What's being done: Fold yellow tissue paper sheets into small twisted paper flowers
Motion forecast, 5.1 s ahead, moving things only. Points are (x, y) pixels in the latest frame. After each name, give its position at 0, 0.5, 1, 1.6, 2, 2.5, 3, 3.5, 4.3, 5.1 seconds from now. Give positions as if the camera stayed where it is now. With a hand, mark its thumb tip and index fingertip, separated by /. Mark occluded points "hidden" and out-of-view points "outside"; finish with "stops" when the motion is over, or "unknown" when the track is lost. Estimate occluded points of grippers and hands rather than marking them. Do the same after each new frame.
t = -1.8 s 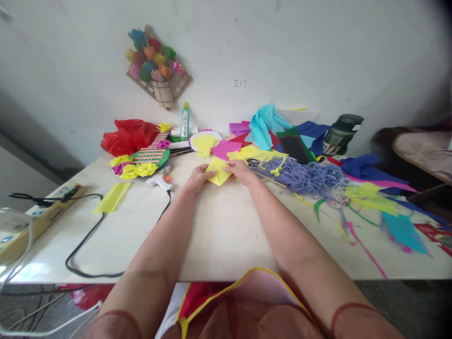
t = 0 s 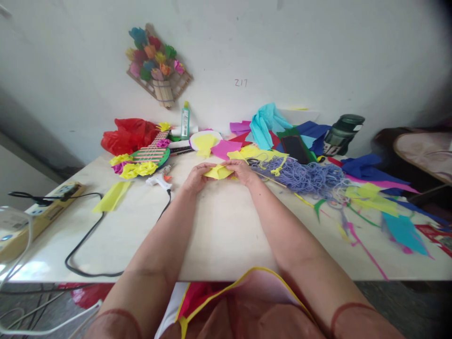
left hand: (211, 169)/(215, 166) (213, 171)/(216, 165) (212, 166)/(215, 167) (217, 171)/(214, 173) (218, 172)/(215, 173) (217, 170)/(214, 172) (219, 173)/(216, 173) (218, 170)/(211, 174) (212, 165)/(212, 166) (213, 165)/(210, 162)
right hand: (226, 168)/(221, 165) (223, 166)/(221, 166) (223, 168)/(221, 165) (222, 168)/(218, 166) (220, 170)/(220, 171) (221, 162)/(222, 169) (221, 170)/(225, 173) (222, 168)/(224, 172) (221, 162)/(223, 166) (219, 171)/(218, 158)

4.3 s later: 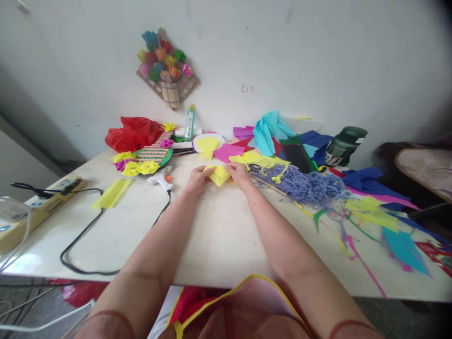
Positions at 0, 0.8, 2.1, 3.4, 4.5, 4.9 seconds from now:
yellow tissue paper sheet: (219, 175) (217, 173) (216, 173) (212, 167) stops
right hand: (223, 165)/(225, 170) (221, 175)/(220, 162) (221, 171)/(219, 162) (216, 173)/(216, 172) (219, 170)/(219, 171) (222, 167)/(222, 166)

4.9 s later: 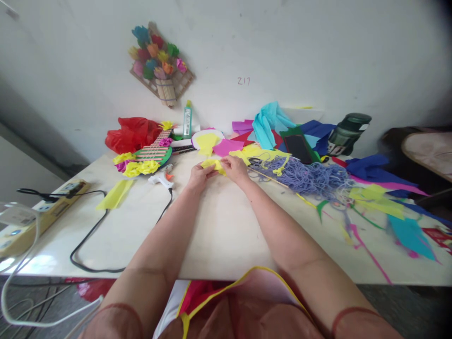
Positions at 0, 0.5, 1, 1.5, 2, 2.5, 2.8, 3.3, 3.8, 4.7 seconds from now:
right hand: (222, 163)/(221, 162) (224, 165)/(228, 157) (221, 167)/(226, 168) (222, 166)/(225, 157) (220, 171)/(225, 171) (219, 170)/(224, 170) (219, 171)/(224, 170) (218, 174)/(221, 171) (219, 173)/(220, 170) (221, 170)/(224, 170)

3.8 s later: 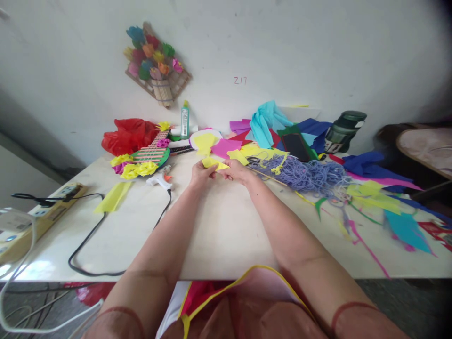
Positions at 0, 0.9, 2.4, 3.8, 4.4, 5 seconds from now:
left hand: (218, 166)/(215, 165) (213, 162)/(213, 167) (217, 168)/(216, 166) (211, 170)/(214, 165) stops
right hand: (218, 173)/(219, 170) (219, 170)/(223, 170) (222, 168)/(223, 167) (225, 167)/(223, 164) (226, 162)/(225, 166) (221, 167)/(222, 165)

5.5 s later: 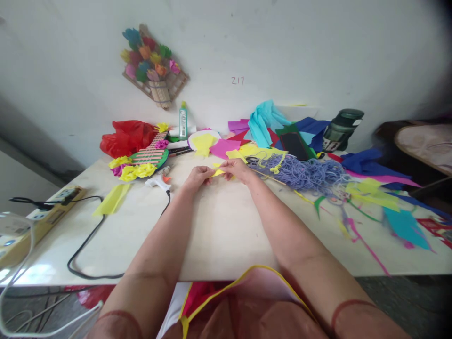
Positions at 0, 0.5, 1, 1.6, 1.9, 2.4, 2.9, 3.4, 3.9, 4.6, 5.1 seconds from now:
left hand: (216, 172)/(212, 177) (217, 171)/(213, 176) (216, 165)/(213, 171) (217, 167)/(213, 178) (209, 161)/(207, 174) (220, 174)/(216, 177) (221, 173)/(217, 175) (220, 173)/(219, 176) (218, 172)/(217, 176) (219, 173)/(218, 176) (217, 168)/(216, 174)
right hand: (219, 169)/(220, 168) (223, 160)/(222, 161) (219, 160)/(222, 166) (225, 160)/(229, 165) (225, 160)/(230, 165) (217, 167)/(224, 171) (218, 167)/(222, 170) (217, 166)/(222, 170) (218, 163)/(225, 170) (223, 159)/(230, 167) (219, 164)/(225, 169)

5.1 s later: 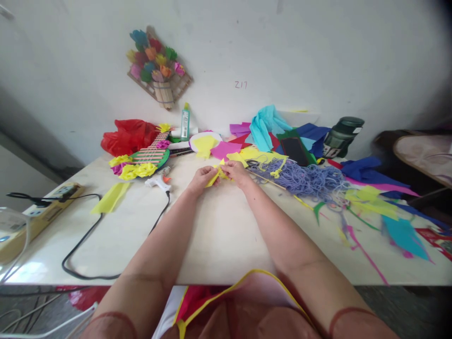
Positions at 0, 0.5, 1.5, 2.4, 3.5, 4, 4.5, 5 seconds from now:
yellow tissue paper sheet: (216, 176) (219, 173) (222, 173) (222, 171) (219, 170) (218, 168) (231, 157) (240, 151)
left hand: (218, 170)/(216, 176) (219, 168)/(215, 176) (223, 168)/(217, 177) (225, 171)/(216, 178) (211, 166)/(207, 173) (208, 163)/(204, 170) (206, 161)/(207, 170) (217, 167)/(217, 171)
right hand: (220, 166)/(226, 171) (220, 166)/(226, 171) (220, 167)/(226, 169) (218, 163)/(228, 169) (225, 163)/(229, 169) (227, 167)/(228, 165) (238, 160)/(238, 158) (247, 156)/(245, 153)

